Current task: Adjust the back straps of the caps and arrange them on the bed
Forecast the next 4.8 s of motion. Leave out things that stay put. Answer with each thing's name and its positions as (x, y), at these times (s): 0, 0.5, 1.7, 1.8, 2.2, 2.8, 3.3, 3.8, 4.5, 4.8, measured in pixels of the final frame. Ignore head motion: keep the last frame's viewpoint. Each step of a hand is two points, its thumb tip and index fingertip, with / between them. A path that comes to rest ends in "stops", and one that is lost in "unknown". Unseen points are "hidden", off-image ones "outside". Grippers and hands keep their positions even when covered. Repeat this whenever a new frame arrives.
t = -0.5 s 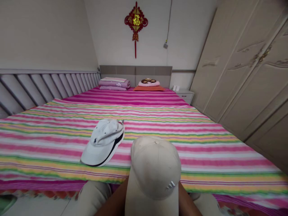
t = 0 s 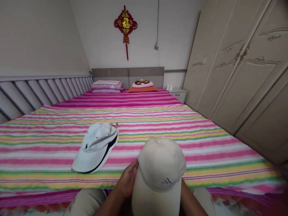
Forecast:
beige baseball cap: (159, 175) (160, 171) (182, 134) (182, 136) (182, 137) stops
left hand: (141, 162)/(148, 163) (143, 163)/(144, 159) (158, 165)/(158, 162) (158, 165)/(158, 162) (158, 165)/(158, 163) (157, 166)/(158, 163) (157, 166)/(157, 164) (158, 168)/(158, 165) (144, 166)/(145, 164) (102, 168)/(103, 167)

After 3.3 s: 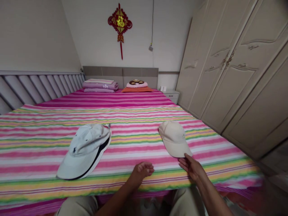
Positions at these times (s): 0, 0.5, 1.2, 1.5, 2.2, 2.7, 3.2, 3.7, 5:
white baseball cap with dark logo: (85, 148) (85, 148) (85, 148) (85, 148) (85, 148) (81, 139) (111, 149) (127, 169) (134, 206)
left hand: (150, 168)/(151, 165) (151, 169)/(151, 166) (137, 169)/(138, 166) (91, 174)/(92, 173) (74, 180)/(74, 179) (71, 162)/(69, 160) (101, 187)/(100, 175) (118, 209)/(122, 197) (111, 178)/(113, 175)

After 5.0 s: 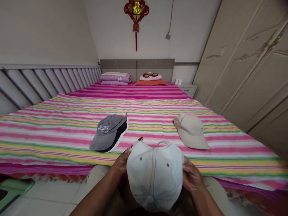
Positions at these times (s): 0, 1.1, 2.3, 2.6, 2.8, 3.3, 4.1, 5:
white baseball cap with dark logo: (155, 175) (155, 185) (153, 190) (152, 189) (151, 189) (150, 192) (150, 195) (149, 200)
left hand: (135, 152)/(135, 151) (142, 157)/(142, 154) (148, 163)/(147, 152) (146, 155)/(146, 150) (144, 152)/(145, 149) (146, 155)/(147, 151) (147, 159)/(149, 154) (151, 169)/(150, 159)
right hand: (181, 166)/(177, 156) (181, 172)/(177, 168) (177, 158)/(175, 160) (176, 162)/(175, 164) (173, 161)/(172, 166) (162, 155)/(166, 163) (156, 159)/(159, 166) (153, 161)/(157, 164)

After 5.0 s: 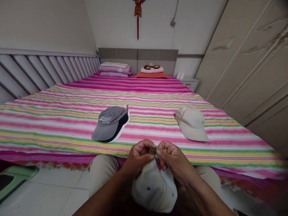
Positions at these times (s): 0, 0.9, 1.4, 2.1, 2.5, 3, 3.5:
white baseball cap with dark logo: (153, 185) (150, 178) (149, 173) (144, 172) (141, 173) (145, 183) (153, 175)
left hand: (155, 157)/(154, 149) (150, 150)/(149, 144) (149, 150)/(148, 146) (145, 148)/(148, 143) (146, 145)/(147, 143) (146, 148)/(147, 148) (145, 140)/(145, 144)
right hand: (157, 150)/(160, 153) (155, 149)/(158, 159) (153, 147)/(154, 154) (150, 143)/(153, 149) (148, 143)/(151, 148) (148, 150)/(151, 154) (163, 148)/(159, 152)

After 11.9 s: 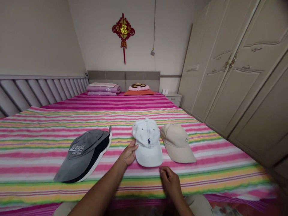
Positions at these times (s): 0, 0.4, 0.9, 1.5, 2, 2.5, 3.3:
left hand: (139, 146)/(140, 137) (144, 146)/(144, 138) (145, 147)/(140, 139) (147, 149)/(143, 141) (140, 166)/(139, 156) (86, 184)/(84, 183) (60, 179)/(57, 184)
right hand: (161, 169)/(160, 172) (164, 162)/(162, 165) (163, 159)/(164, 160) (162, 159)/(165, 157) (163, 162)/(165, 160) (152, 180)/(153, 182) (139, 197)/(141, 201)

